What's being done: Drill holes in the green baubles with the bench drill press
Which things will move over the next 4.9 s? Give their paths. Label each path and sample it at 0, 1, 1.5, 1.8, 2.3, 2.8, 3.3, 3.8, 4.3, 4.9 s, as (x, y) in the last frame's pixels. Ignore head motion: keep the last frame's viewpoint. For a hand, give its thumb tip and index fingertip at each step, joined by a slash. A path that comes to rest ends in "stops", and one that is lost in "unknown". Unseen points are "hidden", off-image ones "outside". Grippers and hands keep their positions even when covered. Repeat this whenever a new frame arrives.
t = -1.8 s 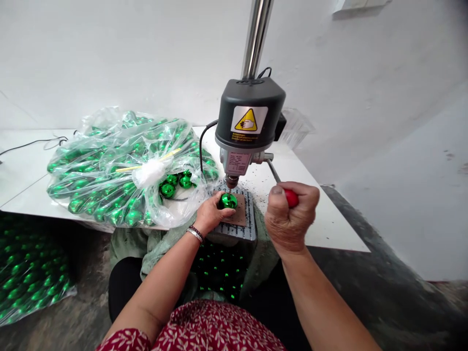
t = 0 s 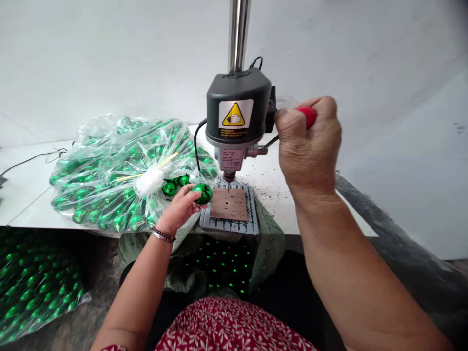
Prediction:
drill press feed lever with red knob: (305, 117) (304, 98) (301, 90) (301, 91) (302, 93) (303, 146) (295, 174) (304, 135) (308, 109) (306, 109)
shiny green bauble: (203, 194) (220, 195) (223, 195) (223, 194) (228, 199) (228, 199) (229, 200) (228, 199) (217, 260) hidden
shiny green bauble: (169, 188) (169, 188) (169, 188) (169, 188) (169, 188) (169, 188) (169, 188) (169, 188) (169, 188) (184, 190)
left hand: (200, 191)/(199, 186) (227, 198)/(223, 191) (229, 197)/(225, 192) (230, 196)/(227, 191) (234, 205)/(227, 191) (233, 205)/(228, 192) (234, 205)/(228, 193) (234, 206)/(228, 195) (199, 214)/(199, 201) (190, 197)/(183, 184)
right hand: (286, 109)/(293, 121) (285, 88)/(295, 106) (283, 82)/(291, 100) (282, 82)/(292, 100) (282, 85)/(294, 102) (279, 139)/(292, 148) (278, 164)/(281, 169) (280, 131)/(284, 141) (282, 104)/(288, 116) (282, 102)/(291, 116)

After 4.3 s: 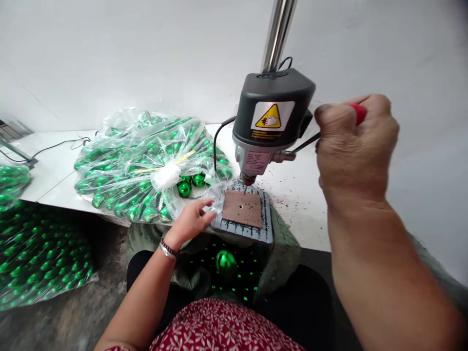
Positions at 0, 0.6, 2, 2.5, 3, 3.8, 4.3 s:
drill press feed lever with red knob: (355, 114) (354, 114) (352, 112) (355, 112) (355, 112) (352, 136) (352, 135)
shiny green bauble: (184, 189) (198, 188) (233, 197) (237, 200) (241, 200) stops
left hand: (212, 213)/(212, 200) (203, 195)/(197, 181) (239, 199)/(234, 191) (242, 208)/(236, 193) (247, 209)/(243, 192) (247, 201)/(241, 198) (249, 204)/(242, 200)
right hand: (324, 107)/(328, 120) (325, 104)/(332, 120) (319, 103)/(334, 119) (328, 98)/(344, 118) (327, 101)/(340, 119) (321, 125)/(334, 136) (322, 124)/(336, 138)

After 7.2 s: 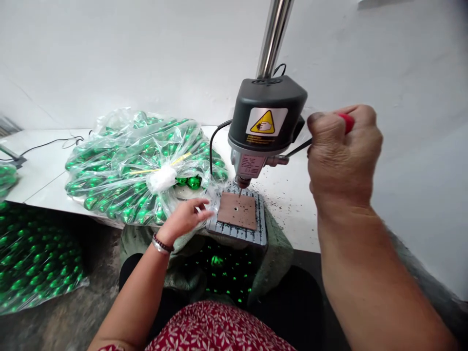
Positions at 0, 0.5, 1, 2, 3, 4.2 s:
drill press feed lever with red knob: (344, 123) (346, 122) (345, 123) (343, 124) (338, 157) (316, 196)
shiny green bauble: (194, 182) (195, 180) (212, 204) (237, 205) stops
left hand: (209, 214)/(208, 203) (199, 184)/(192, 178) (210, 203)/(211, 191) (241, 213)/(240, 194) (243, 211)/(236, 193) (243, 213)/(240, 201)

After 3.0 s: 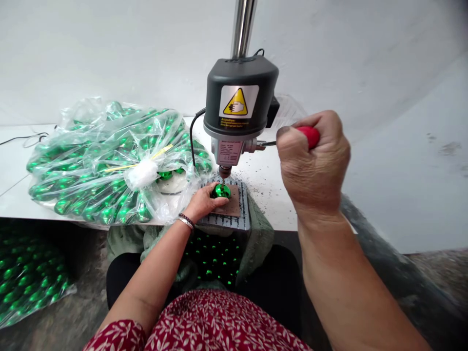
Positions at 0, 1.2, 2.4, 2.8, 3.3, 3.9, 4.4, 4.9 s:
drill press feed lever with red knob: (307, 137) (289, 178) (314, 105) (312, 104) (310, 103) (312, 103) (302, 152) (288, 177)
shiny green bauble: hidden hidden hidden (198, 196) (213, 191) (221, 193) stops
right hand: (284, 132)/(293, 139) (276, 162)/(277, 165) (288, 98)/(292, 110) (289, 95)/(292, 110) (285, 94)/(296, 108) (288, 94)/(299, 111) (282, 145)/(289, 153) (275, 164)/(275, 170)

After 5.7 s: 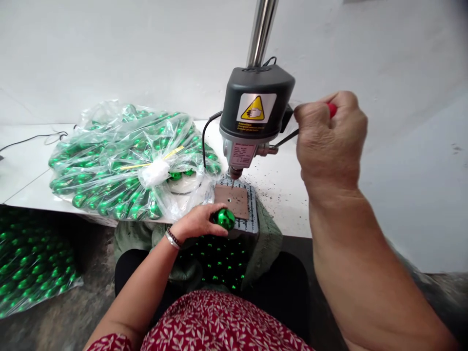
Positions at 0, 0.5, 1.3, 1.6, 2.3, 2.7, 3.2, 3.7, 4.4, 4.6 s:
drill press feed lever with red knob: (331, 111) (328, 114) (328, 113) (326, 114) (327, 112) (324, 134) (314, 161) (304, 179) (293, 192) (325, 133)
shiny green bauble: hidden hidden (193, 178) (221, 194) (229, 195) stops
left hand: (227, 232)/(229, 208) (177, 178)/(174, 168) (198, 182)/(197, 176) (225, 198)/(225, 190) (234, 203)/(232, 190) stops
right hand: (306, 106)/(309, 118) (303, 110)/(308, 117) (300, 110)/(309, 118) (299, 107)/(313, 118) (304, 104)/(311, 116) (297, 126)/(309, 134) (295, 151)/(302, 159) (289, 167)/(292, 171) (280, 178)/(284, 177) (301, 130)/(303, 141)

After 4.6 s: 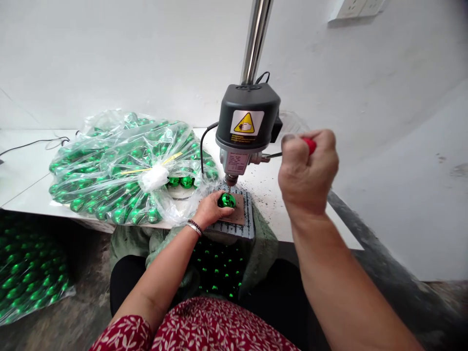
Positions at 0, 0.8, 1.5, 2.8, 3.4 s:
drill press feed lever with red knob: (308, 146) (309, 137) (310, 138) (306, 152) (296, 181)
shiny green bauble: (186, 181) (186, 178) (198, 198) (227, 201) (228, 202)
left hand: (233, 211)/(229, 198) (190, 183)/(187, 176) (197, 201)/(200, 195) (232, 210)/(229, 194) (232, 211)/(228, 193)
right hand: (287, 143)/(290, 153) (285, 130)/(294, 140) (287, 130)/(295, 140) (287, 141)/(294, 150) (282, 170)/(285, 177)

